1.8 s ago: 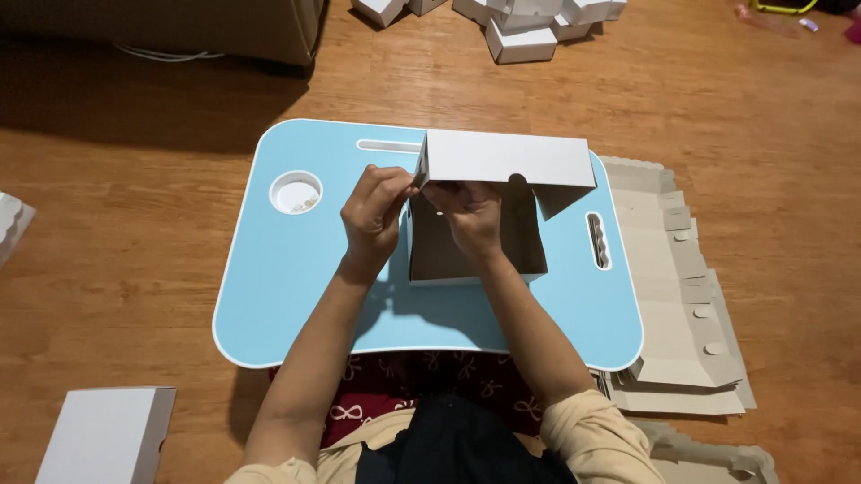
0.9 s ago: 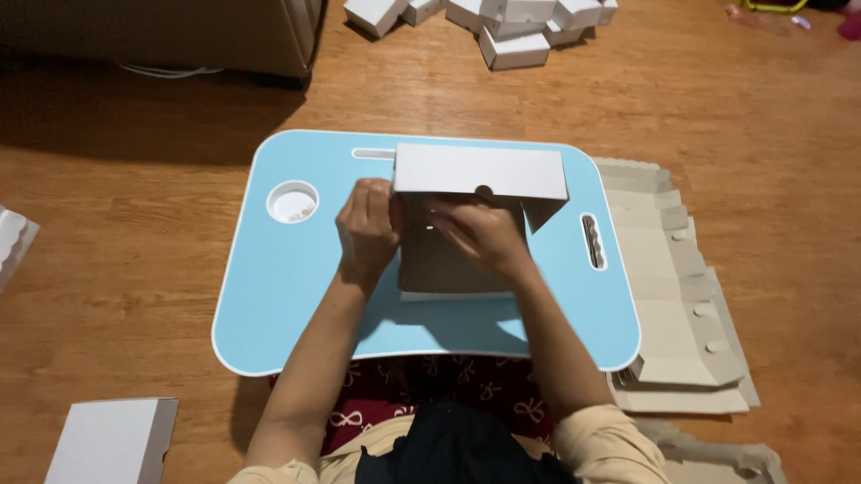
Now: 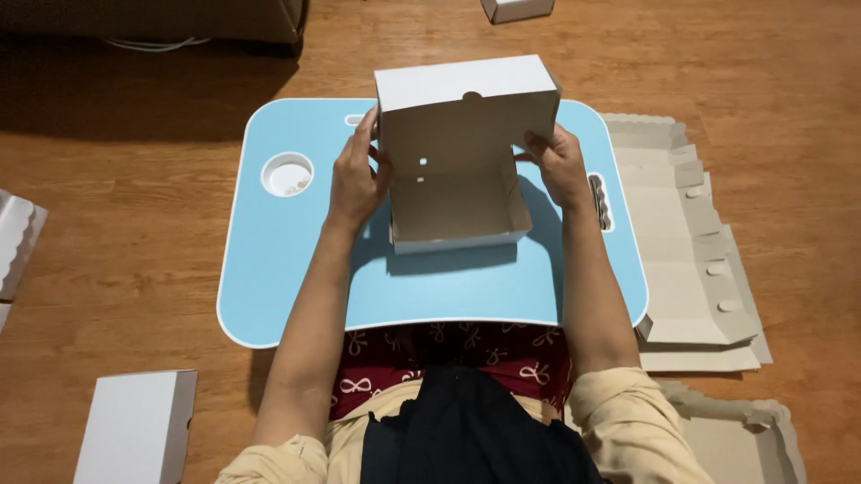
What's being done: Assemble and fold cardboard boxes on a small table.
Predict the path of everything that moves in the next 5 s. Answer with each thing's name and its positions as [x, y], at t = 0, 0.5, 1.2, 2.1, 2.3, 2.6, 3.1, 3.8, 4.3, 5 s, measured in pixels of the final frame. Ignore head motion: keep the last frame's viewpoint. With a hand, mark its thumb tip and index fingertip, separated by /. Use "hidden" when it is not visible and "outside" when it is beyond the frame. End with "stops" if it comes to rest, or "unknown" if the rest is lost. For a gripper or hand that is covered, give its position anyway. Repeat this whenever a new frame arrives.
white cardboard box: [461, 157] [456, 172] [442, 181] [443, 188] [439, 185] [448, 177] [456, 174] [454, 189] [460, 200] [450, 187]
left hand: [384, 153]/[376, 105] [383, 146]/[388, 125] [376, 158]/[378, 148] [376, 156]/[383, 153] [375, 151]/[379, 153] [373, 145]/[381, 137] [378, 146]/[386, 134] [328, 152]/[323, 106] [398, 218]/[382, 189] [443, 247]/[447, 195]
right hand: [523, 134]/[516, 125] [511, 145]/[516, 116] [660, 140]/[664, 116] unknown

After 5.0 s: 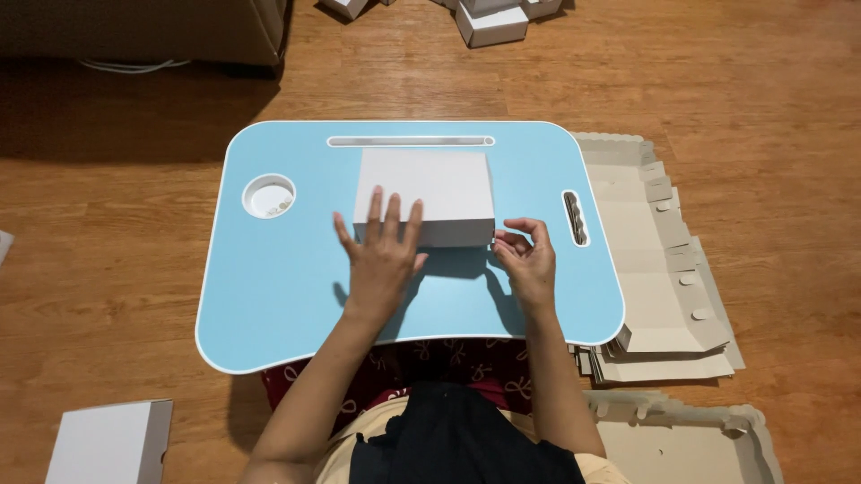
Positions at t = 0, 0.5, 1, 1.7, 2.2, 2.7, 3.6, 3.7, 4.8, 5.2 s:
white cardboard box: [425, 198] [427, 200] [433, 201] [433, 198] [430, 197] [432, 197] [426, 195] [426, 196] [434, 183] [390, 176]
left hand: [420, 256]/[422, 204] [429, 254]/[468, 219] [413, 203]/[403, 162] [404, 206]/[394, 169] [445, 193]/[433, 154] [397, 167]/[392, 136] [383, 163]/[371, 127] [382, 162]/[372, 127] [385, 173]/[371, 148] [335, 165]/[322, 143]
right hand: [493, 250]/[510, 224] [501, 243]/[498, 231] [462, 231]/[461, 205] [407, 184]/[413, 156] [435, 168]/[440, 143] [400, 189]/[402, 159] [392, 190]/[391, 162] [407, 183]/[408, 154] [479, 141]/[477, 127] [447, 141]/[446, 137]

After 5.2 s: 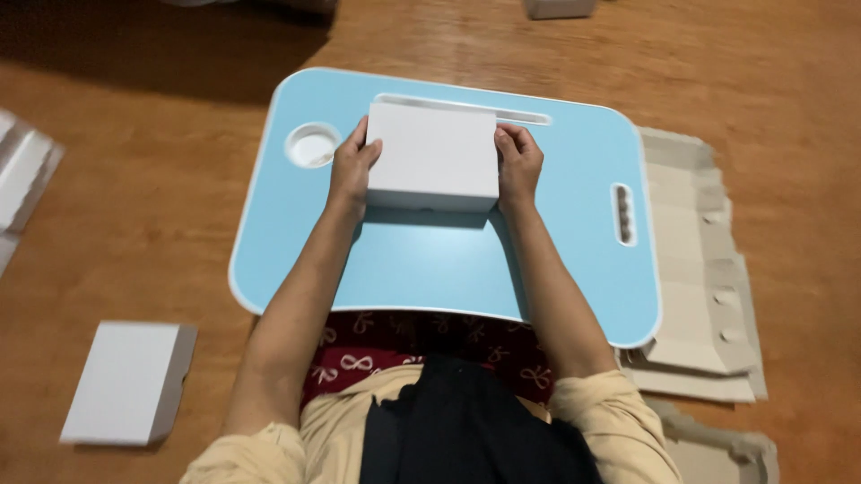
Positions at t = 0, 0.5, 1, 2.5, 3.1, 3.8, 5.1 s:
white cardboard box: [432, 157] [510, 129] [377, 107] outside stops
left hand: [379, 140]/[369, 114] [463, 105]/[464, 78] [325, 113]/[308, 87] outside [325, 340]/[307, 294] [628, 308]/[602, 256] [860, 435]/[834, 367]
right hand: [499, 130]/[499, 125] [569, 150]/[579, 134] [444, 125]/[462, 82] [142, 375]/[97, 350] [332, 325]/[340, 279] [640, 276]/[651, 242] [728, 408]/[723, 400]

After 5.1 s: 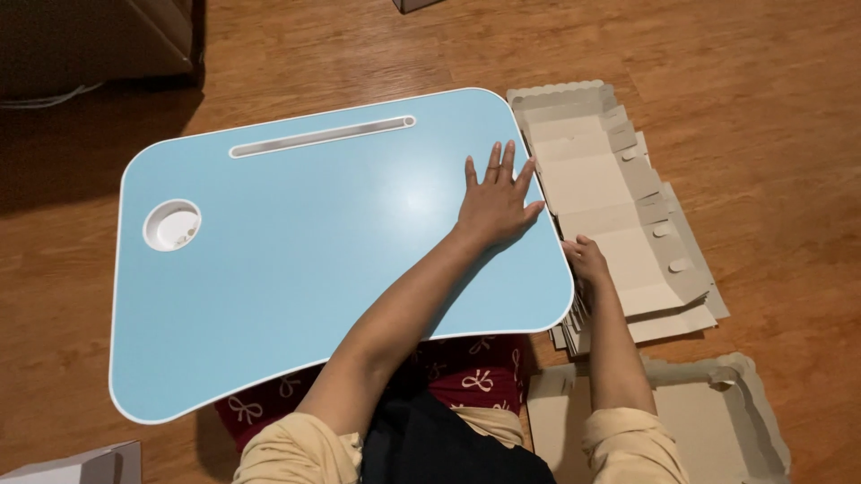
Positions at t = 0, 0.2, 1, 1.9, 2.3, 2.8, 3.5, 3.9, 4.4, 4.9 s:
flat cardboard box blank: [605, 202] [606, 202] [608, 206] [569, 112] [411, 196] [393, 166] [391, 182] [387, 186] [388, 186] [395, 176]
left hand: [544, 199]/[532, 162] [544, 198]/[533, 162] [546, 198]/[535, 161] [438, 167]/[441, 140] [325, 185]/[301, 148] [395, 276]/[375, 223] [375, 304]/[356, 253] [353, 305]/[350, 286] [329, 278]/[335, 241] [355, 277]/[380, 250]
right hand: [555, 244]/[560, 243] [559, 244]/[564, 241] [587, 249]/[586, 247] [541, 182]/[544, 180] [334, 244]/[329, 226] [380, 242]/[374, 215] [451, 294]/[437, 249] [468, 280]/[448, 260] [470, 245]/[460, 232] [467, 238]/[465, 215]

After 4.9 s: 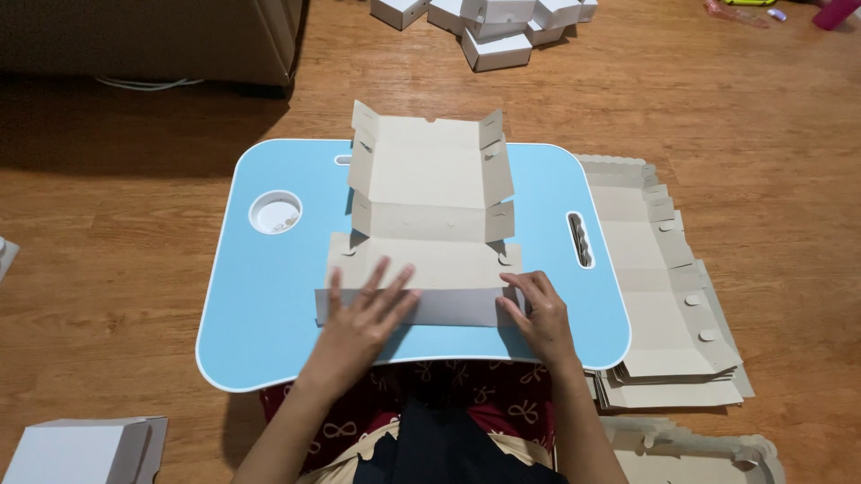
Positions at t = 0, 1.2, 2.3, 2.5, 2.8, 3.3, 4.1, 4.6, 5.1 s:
flat cardboard box blank: [426, 223] [426, 214] [425, 265] [425, 255] [423, 241] [423, 232] [418, 231] [420, 228] [426, 226]
left hand: [388, 319]/[419, 297] [401, 348]/[394, 295] [346, 372]/[373, 343] [346, 346]/[372, 335] [340, 319]/[366, 315] [335, 289]/[333, 301] [347, 262]/[341, 255] [346, 261]/[318, 213] [434, 277]/[443, 248]
right hand: [500, 299]/[501, 276] [467, 348]/[479, 285] [514, 356]/[500, 344] [514, 331]/[500, 330] [509, 291]/[497, 297] [508, 248]/[501, 255] [511, 216]/[494, 224] [499, 222]/[497, 232] [483, 229]/[491, 204]

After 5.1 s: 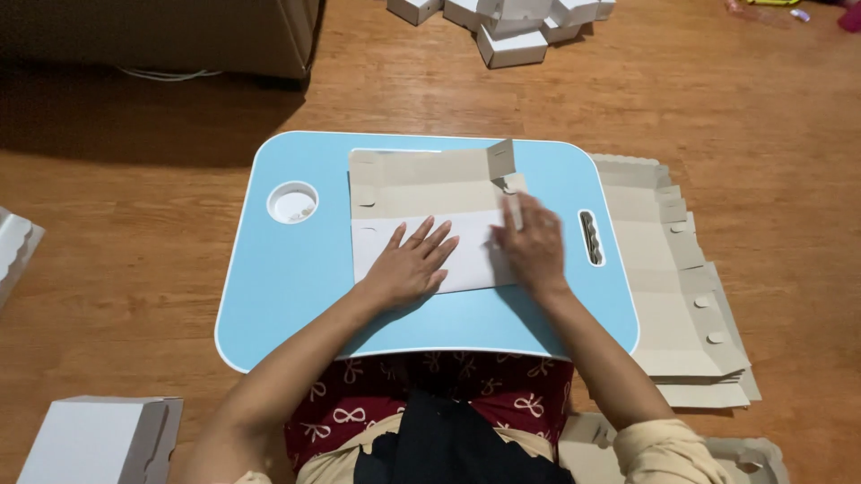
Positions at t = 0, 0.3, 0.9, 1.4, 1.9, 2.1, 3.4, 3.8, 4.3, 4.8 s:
flat cardboard box blank: [437, 219] [448, 213] [442, 210] [440, 214] [445, 214] [444, 213] [448, 247] [451, 254] [447, 240] [446, 238]
left hand: [444, 270]/[454, 241] [454, 266]/[461, 234] [429, 222]/[430, 208] [411, 208]/[399, 173] [392, 205]/[389, 198] [389, 204]/[389, 198] [409, 214]/[422, 192] [447, 240]/[447, 211] [443, 228]/[447, 199] [427, 211]/[417, 182]
right hand: [494, 224]/[503, 199] [459, 211]/[462, 186] [462, 171]/[482, 152] [471, 158]/[476, 154] [469, 157]/[473, 144] [469, 157]/[475, 143] [479, 210]/[473, 204] [444, 231]/[450, 210] [467, 211]/[490, 188] [468, 205]/[489, 183]

